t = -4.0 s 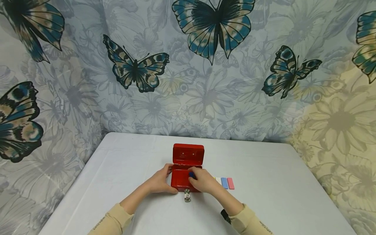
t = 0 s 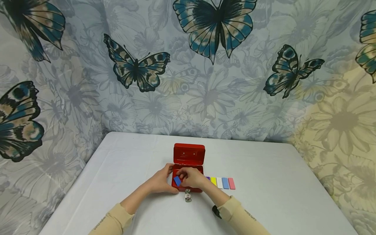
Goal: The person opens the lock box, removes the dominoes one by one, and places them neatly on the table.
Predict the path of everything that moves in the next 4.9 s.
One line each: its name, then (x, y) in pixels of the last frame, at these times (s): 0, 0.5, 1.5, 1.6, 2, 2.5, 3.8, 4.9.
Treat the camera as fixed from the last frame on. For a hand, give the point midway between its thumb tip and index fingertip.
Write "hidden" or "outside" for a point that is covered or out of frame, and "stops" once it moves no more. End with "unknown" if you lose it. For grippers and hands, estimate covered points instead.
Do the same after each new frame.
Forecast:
dark blue domino: (178, 181) (177, 180) (177, 180) (177, 180) (178, 180) (180, 179) (196, 176) (216, 180)
right hand: (183, 182) (182, 181) (182, 182) (182, 182) (183, 182) (186, 181) (200, 177) (220, 182)

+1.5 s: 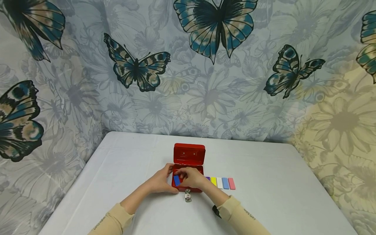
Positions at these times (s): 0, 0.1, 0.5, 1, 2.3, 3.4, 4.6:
dark blue domino: (177, 180) (177, 180) (178, 180) (181, 179) (196, 176) (216, 180) (232, 185)
right hand: (182, 182) (182, 182) (183, 182) (186, 181) (200, 177) (220, 182) (237, 187)

